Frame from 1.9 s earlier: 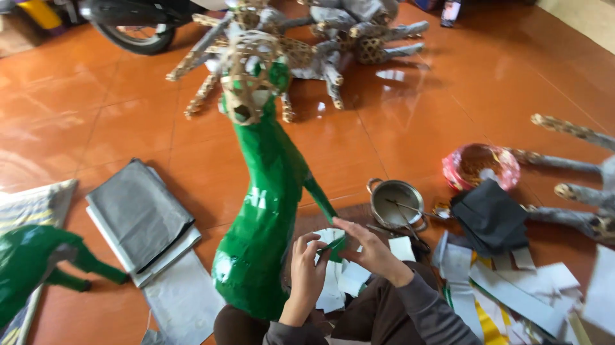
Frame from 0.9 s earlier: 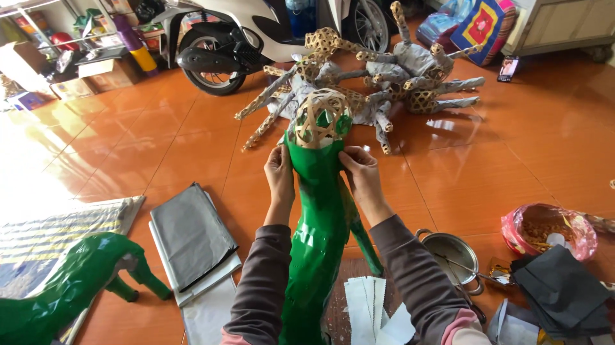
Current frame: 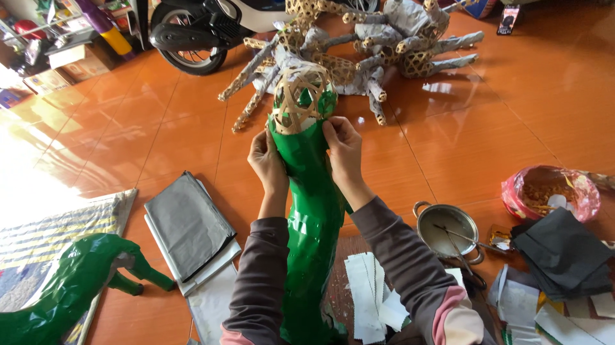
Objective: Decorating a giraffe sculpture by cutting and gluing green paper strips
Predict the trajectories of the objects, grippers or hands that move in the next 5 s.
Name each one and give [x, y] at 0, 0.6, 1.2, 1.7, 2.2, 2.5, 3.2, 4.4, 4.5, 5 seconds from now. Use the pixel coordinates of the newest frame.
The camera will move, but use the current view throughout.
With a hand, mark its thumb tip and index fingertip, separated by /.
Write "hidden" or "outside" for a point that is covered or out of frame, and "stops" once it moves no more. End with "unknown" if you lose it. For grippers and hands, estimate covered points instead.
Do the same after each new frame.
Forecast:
left hand: [268, 128]/[271, 129] [279, 125]/[285, 130] [287, 121]/[290, 125] [284, 126]/[285, 127] [281, 131]/[281, 129] [276, 129]/[275, 126] [267, 142]/[289, 141] [261, 128]/[281, 114] [259, 130]/[282, 119] [263, 129]/[274, 114]
right hand: [326, 123]/[324, 124] [324, 123]/[324, 124] [321, 123]/[320, 129] [320, 120]/[322, 128] [321, 124]/[312, 128] [323, 133]/[318, 132] [321, 124]/[328, 120] [323, 152]/[319, 121] [319, 153]/[317, 122] [320, 149]/[313, 123]

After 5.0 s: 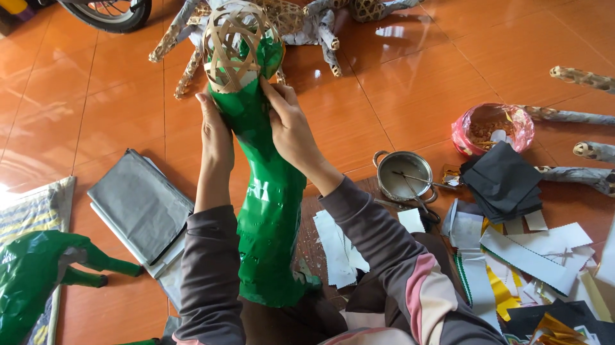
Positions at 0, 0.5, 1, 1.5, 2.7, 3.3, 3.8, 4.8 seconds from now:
short white-backed paper strip: [359, 259] [359, 259] [359, 259] [359, 259] [342, 215] [321, 237] [315, 254] [319, 256]
thin wooden glue stick: [413, 190] [413, 190] [413, 190] [413, 190] [415, 179] [378, 191] [331, 247] [327, 246]
left hand: [200, 90]/[211, 71] [188, 91]/[199, 94] [217, 149]/[205, 136] [352, 272]/[355, 266] [343, 250]/[332, 245] [333, 264]/[331, 262] [335, 263]/[334, 261] [337, 267]/[337, 265]
right hand: [273, 109]/[261, 78] [270, 104]/[260, 74] [343, 148]/[336, 130] [382, 223]/[383, 218] [419, 196]/[420, 196] [382, 216]/[379, 214] [359, 261]/[351, 256] [353, 260]/[342, 255]

